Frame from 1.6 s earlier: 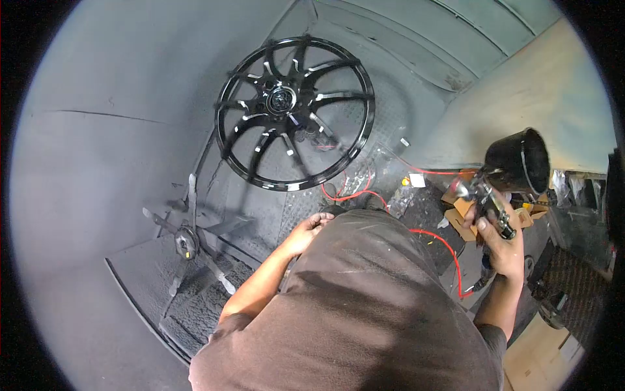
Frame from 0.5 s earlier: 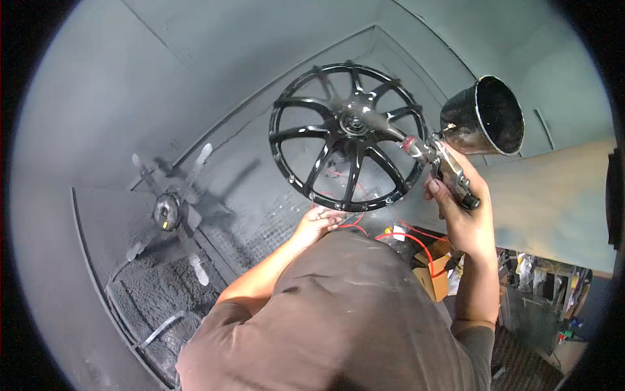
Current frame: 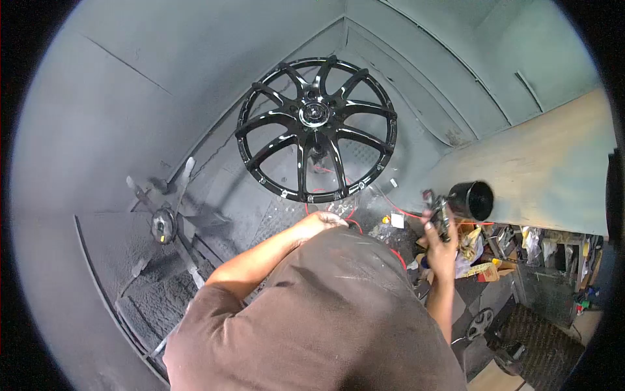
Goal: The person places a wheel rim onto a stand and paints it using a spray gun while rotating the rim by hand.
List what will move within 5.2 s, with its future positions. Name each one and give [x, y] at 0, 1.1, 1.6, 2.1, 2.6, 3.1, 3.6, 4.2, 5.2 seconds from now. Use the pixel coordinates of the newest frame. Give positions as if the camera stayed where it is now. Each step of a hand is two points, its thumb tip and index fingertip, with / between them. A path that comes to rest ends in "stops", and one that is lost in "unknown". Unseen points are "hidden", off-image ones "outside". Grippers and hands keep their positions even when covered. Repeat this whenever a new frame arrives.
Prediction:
spray gun with open black cup: [444, 210] [432, 200] [399, 141] [313, 67] [282, 77] [359, 70] [439, 105] [450, 206] [444, 240]
red air hose: [398, 257] [417, 269] [356, 243] [292, 205] [292, 207] [323, 213] [347, 221] [377, 255] [397, 258]
left hand: [339, 227]/[345, 225] [413, 253]/[399, 251] [317, 240]/[335, 237] [235, 169]/[243, 150] [261, 199]/[260, 180] [266, 203]/[265, 189] [279, 213]/[279, 198] [254, 184]/[252, 167] [271, 195]/[265, 181]
right hand: [429, 224]/[442, 204] [421, 226]/[422, 191] [382, 183]/[383, 137] [302, 92]/[308, 85] [275, 104]/[281, 98] [348, 102]/[351, 66] [418, 147]/[423, 99] [432, 241]/[443, 201] [433, 269]/[434, 233]

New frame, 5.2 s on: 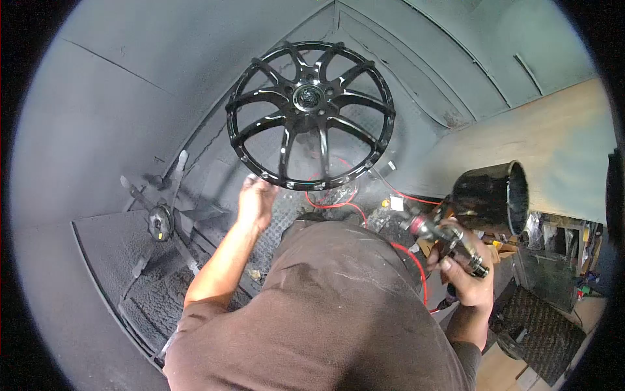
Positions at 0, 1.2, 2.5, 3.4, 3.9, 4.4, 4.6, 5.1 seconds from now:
spray gun with open black cup: [453, 233] [427, 231] [454, 81] [462, 225] [420, 289] [468, 302] [492, 273] [535, 229]
red air hose: [406, 251] [393, 263] [399, 226] [391, 296] [344, 324] [403, 315] [425, 285] [441, 241]
left hand: [271, 188]/[265, 173] [306, 227]/[316, 223] [321, 220]/[327, 216] [377, 283]/[373, 266] [364, 342]/[364, 333] [403, 337]/[404, 329] [431, 304]/[429, 299] [435, 276]/[431, 272]
right hand: [443, 263]/[442, 226] [414, 258]/[414, 229] [440, 109]/[440, 75] [430, 227]/[442, 188] [401, 291]/[412, 275] [450, 301]/[461, 289] [477, 272]/[483, 264] [524, 226]/[528, 224]

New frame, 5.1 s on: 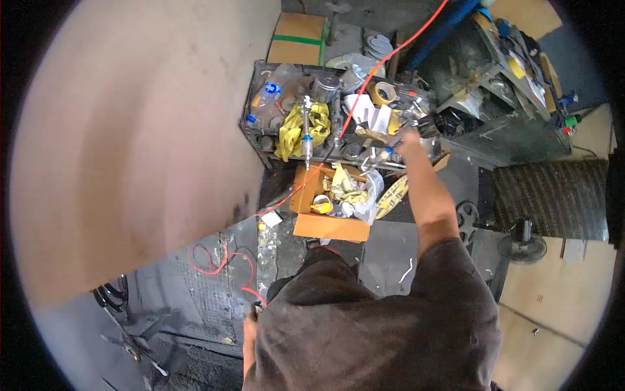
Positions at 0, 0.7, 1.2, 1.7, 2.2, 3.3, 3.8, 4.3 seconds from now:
spray gun with lidded silver cup: [309, 106] [309, 106] [311, 97] [264, 208] outside outside outside outside
red air hose: [249, 269] [248, 266] [243, 282] [248, 341] outside outside outside outside
left hand: [261, 308]/[260, 304] [265, 305]/[262, 301] [287, 328]/[283, 325] [275, 352]/[271, 346] outside/[289, 389] outside/[325, 387] outside outside
right hand: [392, 144]/[398, 136] [323, 112]/[324, 112] [301, 108]/[304, 101] [257, 226]/[256, 204] outside outside outside outside

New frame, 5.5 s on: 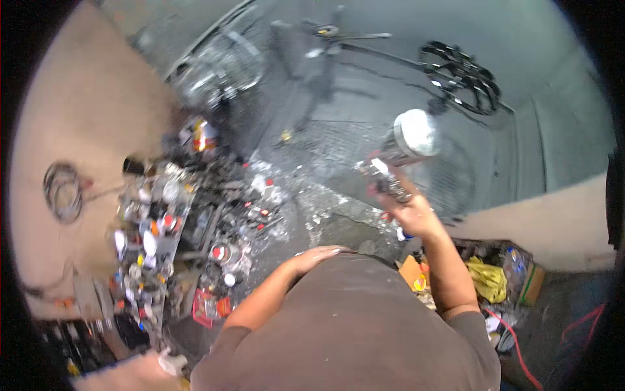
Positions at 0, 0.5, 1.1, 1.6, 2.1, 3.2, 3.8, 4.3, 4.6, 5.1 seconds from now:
spray gun with lidded silver cup: [391, 174] [477, 201] [469, 156] [456, 120] [487, 118] [524, 41] [533, 56] [538, 64] [530, 61] [496, 50]
red air hose: hidden [461, 167] [454, 127] [436, 92] [445, 89] [438, 47] [438, 58] [435, 66] [439, 63] [443, 50]
left hand: [339, 254]/[351, 254] [350, 235]/[338, 239] [407, 143]/[412, 136] [404, 128]/[407, 128] [386, 111]/[380, 125] [422, 40]/[424, 47] [423, 77]/[427, 78] [423, 73]/[426, 73] [419, 99]/[427, 103] [413, 88]/[418, 88]
right hand: [380, 201]/[381, 168] [470, 223]/[472, 193] [460, 167]/[461, 151] [446, 124]/[451, 118] [476, 121]/[486, 118] [507, 26]/[532, 53] [518, 40]/[540, 69] [525, 53]/[538, 76] [516, 47]/[534, 72] [486, 34]/[503, 62]

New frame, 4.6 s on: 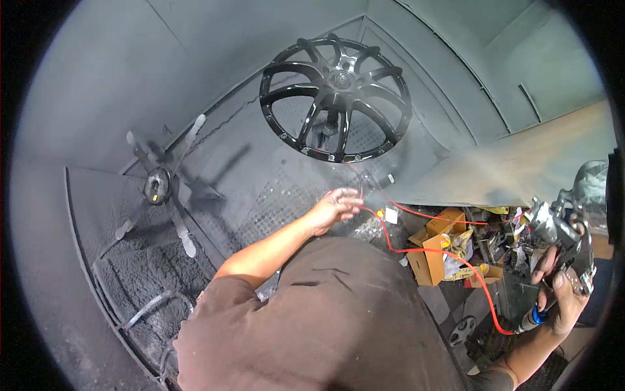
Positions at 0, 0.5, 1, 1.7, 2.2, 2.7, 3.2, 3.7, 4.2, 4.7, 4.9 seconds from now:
spray gun with lidded silver cup: [568, 233] [525, 256] [562, 224] [556, 231] [513, 282] [555, 229] [524, 256] [519, 258] [544, 221] [521, 202] [550, 182]
red air hose: [400, 251] [405, 248] [393, 247] [400, 251] [397, 261] [401, 243] [398, 249] [399, 244] [398, 240] [402, 233] [413, 230]
left hand: [351, 208]/[357, 194] [324, 191]/[324, 176] [314, 172]/[310, 154] [310, 170]/[306, 151] [352, 194]/[359, 171] [313, 167]/[308, 152] [356, 191]/[357, 170] [336, 175]/[331, 158] [334, 175]/[331, 161] [360, 178]/[357, 160] [364, 179]/[361, 159]
right hand: [561, 275]/[566, 241] [524, 294]/[526, 245] [554, 267]/[561, 227] [545, 274]/[558, 230] [509, 325]/[519, 263] [544, 275]/[560, 225] [516, 302]/[524, 245] [517, 303]/[521, 249] [534, 261]/[549, 214] [513, 248]/[522, 188] [536, 207]/[543, 177]

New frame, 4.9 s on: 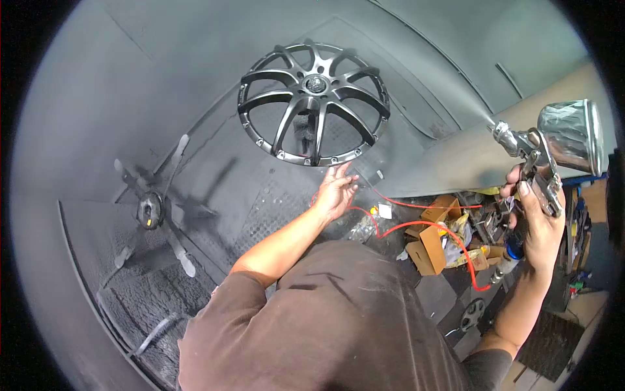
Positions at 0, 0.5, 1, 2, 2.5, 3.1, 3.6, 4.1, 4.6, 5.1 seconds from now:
spray gun with lidded silver cup: [535, 158] [493, 269] [513, 275] [515, 270] [526, 259] [544, 245] [540, 249] [529, 260] [534, 243] [527, 236]
red air hose: [400, 226] [426, 258] [436, 264] [419, 259] [390, 258] [386, 249] [381, 251] [389, 250] [377, 248] [378, 243]
left hand: [350, 180]/[344, 160] [288, 166]/[286, 158] [223, 113]/[242, 115] [218, 118]/[241, 114] [214, 114]/[233, 109] [323, 185]/[321, 171] [303, 173]/[299, 165] [305, 174]/[301, 166] [267, 164]/[263, 153] [329, 197]/[336, 187]
right hand: [523, 186]/[527, 154] [488, 292]/[489, 259] [505, 293]/[510, 269] [507, 287]/[516, 264] [512, 285]/[517, 265] [527, 290]/[535, 245] [530, 286]/[543, 247] [524, 298]/[538, 252] [525, 279]/[535, 246] [520, 272]/[538, 235]

